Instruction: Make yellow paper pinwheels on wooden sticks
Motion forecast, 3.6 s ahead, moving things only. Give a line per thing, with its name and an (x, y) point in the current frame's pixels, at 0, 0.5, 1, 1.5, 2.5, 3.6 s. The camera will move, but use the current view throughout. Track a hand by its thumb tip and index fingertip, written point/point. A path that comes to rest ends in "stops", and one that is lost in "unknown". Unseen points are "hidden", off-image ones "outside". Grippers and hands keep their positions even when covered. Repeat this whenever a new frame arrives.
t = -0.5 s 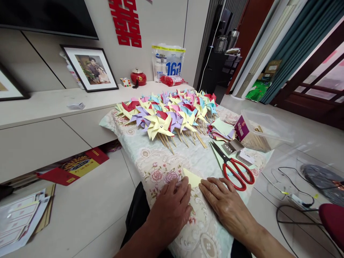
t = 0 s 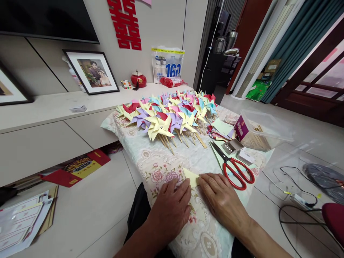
folded yellow paper: (191, 178) (190, 174) (192, 185) (194, 189) (194, 196) (189, 197)
red-handled scissors: (232, 166) (232, 166) (232, 166) (232, 166) (232, 166) (231, 185)
left hand: (189, 204)/(192, 189) (179, 201)/(185, 188) (195, 206)/(186, 185) (199, 190)/(197, 190) (191, 192)/(190, 191) (190, 199)/(187, 191)
right hand: (207, 188)/(197, 180) (204, 181)/(196, 176) (202, 188)/(194, 183) (201, 198)/(196, 183) (204, 198)/(192, 191) (239, 197)/(233, 180)

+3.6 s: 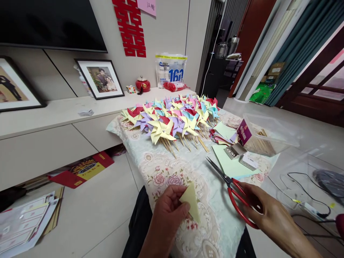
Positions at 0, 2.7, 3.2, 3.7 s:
folded yellow paper: (191, 201) (194, 205) (199, 207) (198, 199)
red-handled scissors: (234, 191) (221, 190) (216, 187) (216, 187)
left hand: (191, 204)/(188, 195) (188, 199)/(190, 200) (189, 205)/(192, 204) (191, 194)/(190, 198)
right hand: (242, 204)/(236, 185) (223, 195)/(224, 192) unknown

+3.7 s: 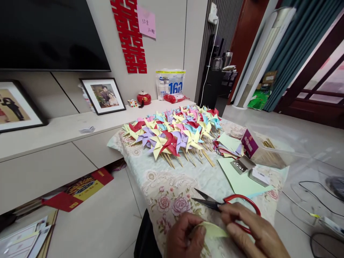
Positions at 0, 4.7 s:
folded yellow paper: (212, 230) (217, 216)
left hand: (203, 224)/(201, 227) (211, 205)/(211, 208)

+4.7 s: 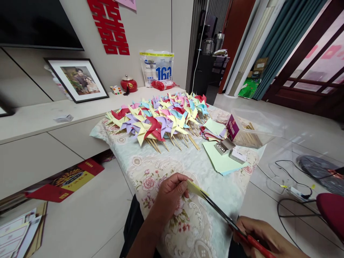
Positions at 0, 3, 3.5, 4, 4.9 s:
red-handled scissors: hidden hidden hidden (234, 227) (220, 181)

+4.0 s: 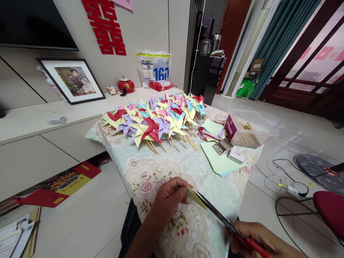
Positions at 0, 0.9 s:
folded yellow paper: (195, 198) (198, 191)
red-handled scissors: (233, 229) (218, 183)
right hand: outside (210, 195)/(210, 190)

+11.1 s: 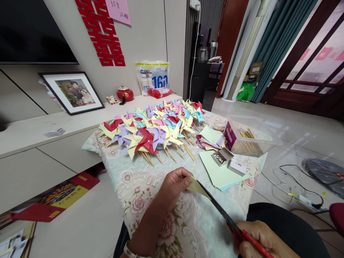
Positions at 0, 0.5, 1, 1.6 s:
folded yellow paper: (197, 188) (197, 188) (189, 177) (184, 175)
red-handled scissors: hidden hidden (245, 210) (218, 177)
left hand: (194, 178)/(191, 181) (194, 178)/(191, 181) (186, 170)/(183, 173) (181, 167)/(179, 171)

